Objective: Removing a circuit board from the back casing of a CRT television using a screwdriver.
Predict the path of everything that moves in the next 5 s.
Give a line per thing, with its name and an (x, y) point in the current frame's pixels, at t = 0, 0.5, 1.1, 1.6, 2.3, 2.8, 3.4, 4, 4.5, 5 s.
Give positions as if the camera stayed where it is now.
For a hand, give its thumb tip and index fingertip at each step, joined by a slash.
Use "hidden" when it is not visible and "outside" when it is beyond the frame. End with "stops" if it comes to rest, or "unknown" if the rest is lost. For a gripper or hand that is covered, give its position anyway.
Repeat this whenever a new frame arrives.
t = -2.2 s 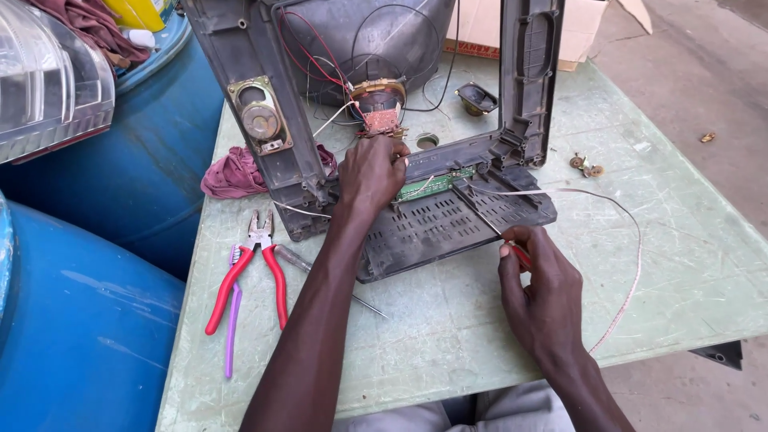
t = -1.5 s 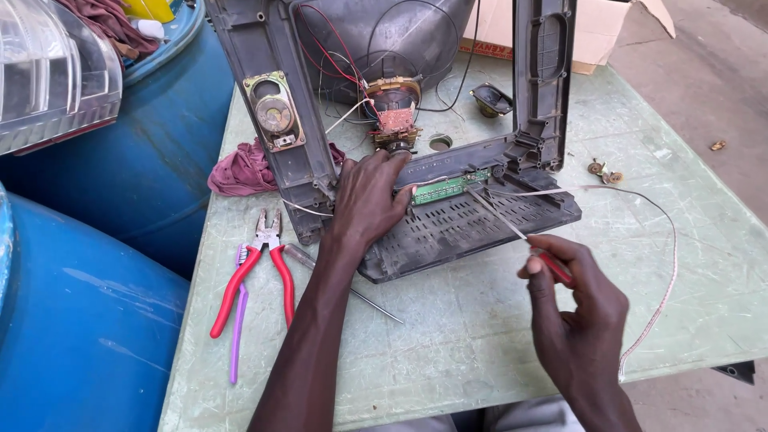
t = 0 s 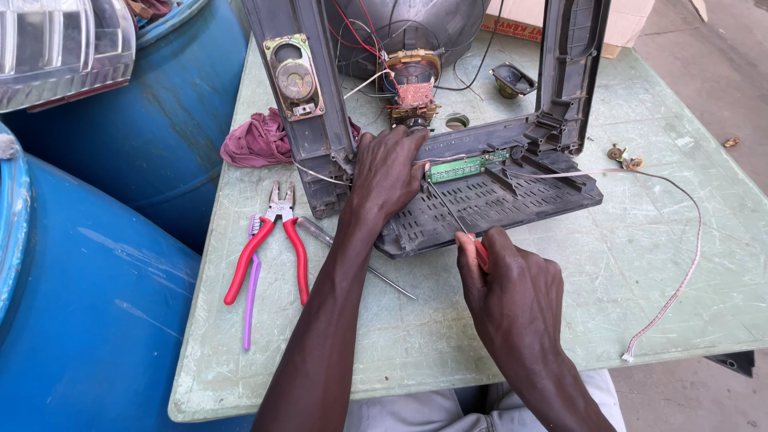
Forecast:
dark gray plastic TV casing: (474, 139) (471, 132) (466, 133) (463, 133) (467, 134) (480, 157) (467, 167) (471, 167) (468, 165) (466, 147)
small red-handled screwdriver: (463, 230) (458, 229) (469, 224) (519, 308) (512, 239) (530, 247) stops
large green and black screwdriver: hidden hidden hidden hidden hidden (501, 129) (487, 140) (493, 139) (496, 91) (650, 58)
left hand: (426, 163)/(425, 144) (421, 160)/(424, 133) (422, 161)/(422, 132) (424, 156)/(423, 134) (415, 163)/(419, 130) (430, 178)/(438, 146) (432, 185)/(437, 159) (430, 186)/(436, 159) (428, 188)/(427, 157) (423, 175)/(416, 146)
right hand: (460, 238)/(494, 272) (460, 244)/(489, 258) (471, 241)/(504, 244) (549, 312)/(547, 320) (495, 249)/(507, 241) (566, 121)/(564, 127) (508, 136)/(500, 133) (512, 134)/(510, 133) (525, 101)/(513, 89) (570, 128)/(569, 102)

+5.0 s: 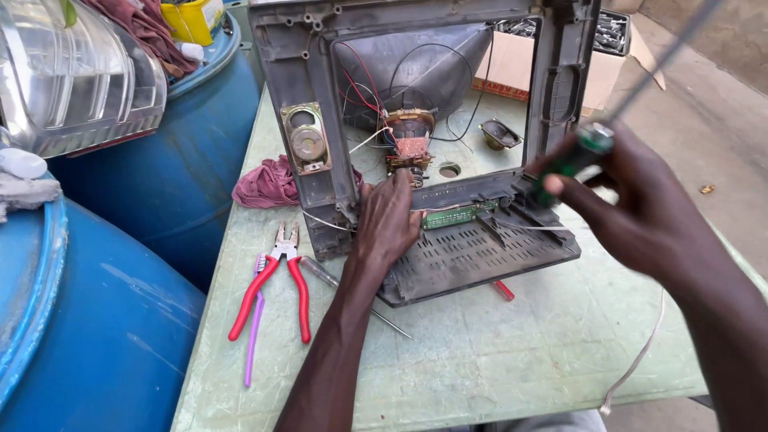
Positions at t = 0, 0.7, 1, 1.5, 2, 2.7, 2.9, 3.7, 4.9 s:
dark gray plastic TV casing: (458, 192) (457, 178) (452, 178) stops
large green and black screwdriver: (604, 130) (496, 298) (481, 280) (474, 275) (473, 274) (469, 268) (472, 266) (449, 253) (475, 245)
left hand: (420, 215)/(413, 190) (417, 208)/(410, 180) (414, 206)/(411, 185) (413, 207)/(410, 186) (413, 207)/(410, 189) (413, 203)/(411, 187) (410, 204)/(410, 186) stops
right hand: (545, 182)/(543, 160) (506, 339)/(499, 302) (496, 308)/(489, 284) (488, 299)/(478, 281) (489, 297)/(474, 278) (488, 281)/(482, 270) (487, 277)/(482, 267) (470, 292)/(476, 284) (516, 253)/(523, 262)

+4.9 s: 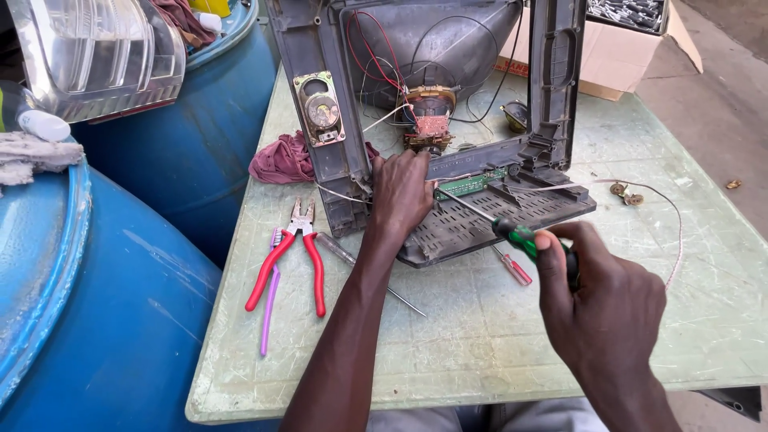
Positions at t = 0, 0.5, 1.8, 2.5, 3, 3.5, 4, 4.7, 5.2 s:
large green and black screwdriver: (502, 227) (497, 227) (509, 217) (552, 211) (607, 244) (548, 235) (527, 236) (549, 228) (608, 199)
left hand: (425, 184)/(426, 166) (426, 186)/(427, 166) (425, 193)/(444, 174) (434, 195)/(443, 186) (439, 191)/(444, 190) (440, 192)/(449, 190) (438, 192)/(446, 186) (432, 190)/(442, 192) (436, 190)/(454, 193)
right hand: (545, 235)/(550, 245) (539, 234)/(544, 244) (535, 249)/(542, 222) (602, 248)/(600, 238) (698, 236)/(712, 234) (594, 255)/(614, 242) (561, 258)/(585, 244) (604, 242)/(621, 237) (714, 93)/(741, 78)

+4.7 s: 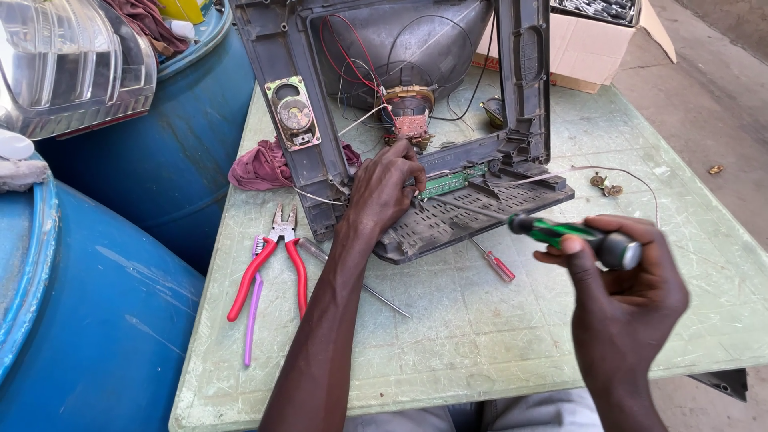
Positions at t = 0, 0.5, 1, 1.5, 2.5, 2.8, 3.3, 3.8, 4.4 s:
dark gray plastic TV casing: (457, 155) (456, 155) (439, 162) (450, 158) stops
large green and black screwdriver: (520, 223) (572, 193) (532, 224) (599, 178) (478, 247) (468, 248) (470, 245) stops
left hand: (410, 189)/(420, 191) (415, 189)/(432, 191) (411, 189)/(412, 178) (413, 188)/(417, 179) (413, 196)/(415, 156) stops
right hand: (572, 235)/(589, 230) (666, 83)/(689, 67) (456, 175)/(445, 172) (727, 83)/(683, 102) (499, 282)/(495, 257) (490, 278)/(484, 256) (495, 277)/(490, 254) (498, 274)/(489, 255) (501, 267)/(490, 257)

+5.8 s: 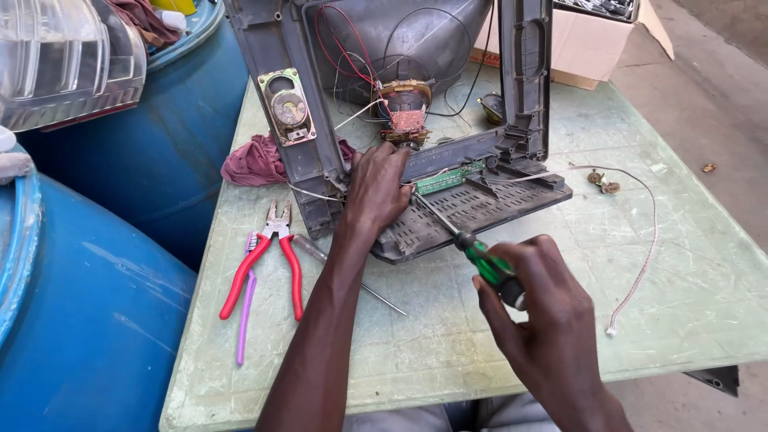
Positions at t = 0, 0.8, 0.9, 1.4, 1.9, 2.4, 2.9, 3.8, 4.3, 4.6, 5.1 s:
large green and black screwdriver: (466, 241) (461, 242) (463, 241) (474, 239) (477, 235) (477, 228) (482, 227) (488, 222) (488, 229) (491, 224) (492, 223)
left hand: (411, 187)/(410, 149) (414, 187)/(410, 150) (409, 187)/(409, 150) (406, 186)/(409, 150) (403, 186)/(421, 156) (417, 189)/(413, 186) (413, 182)/(410, 186) stops
right hand: (478, 278)/(489, 263) (489, 294)/(481, 284) (475, 284)/(487, 257) (489, 269)/(511, 222) (500, 257)/(520, 240) (500, 249)/(519, 223) (518, 231)/(531, 241) (537, 225)/(538, 219) (533, 228)/(533, 256) (535, 267)/(520, 239) (521, 253)/(539, 228)

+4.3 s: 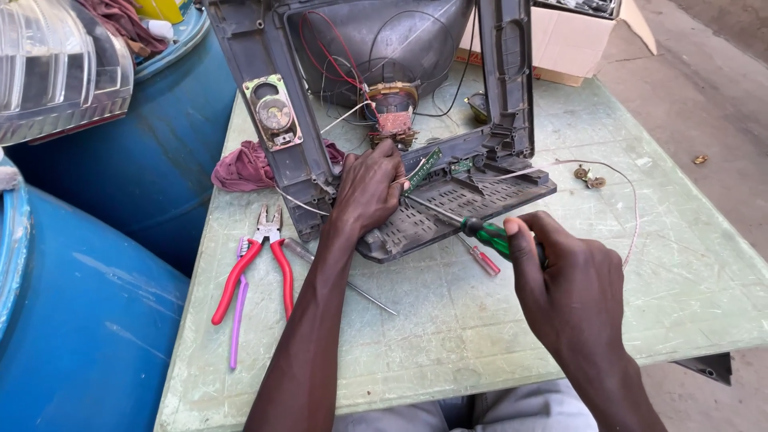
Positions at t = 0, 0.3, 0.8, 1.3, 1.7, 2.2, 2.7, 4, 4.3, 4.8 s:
large green and black screwdriver: (472, 226) (473, 220) (475, 220) (476, 220) (469, 222) (463, 216) (471, 212) (714, 188) (686, 203) (692, 207)
right hand: (514, 223)/(516, 251) (517, 261)/(501, 234) (504, 248)/(520, 223) (500, 242)/(513, 215) (478, 249)/(486, 230) (504, 257)/(499, 230) (506, 245)/(500, 224) outside (748, 213)/(756, 217) (753, 218)/(763, 222)

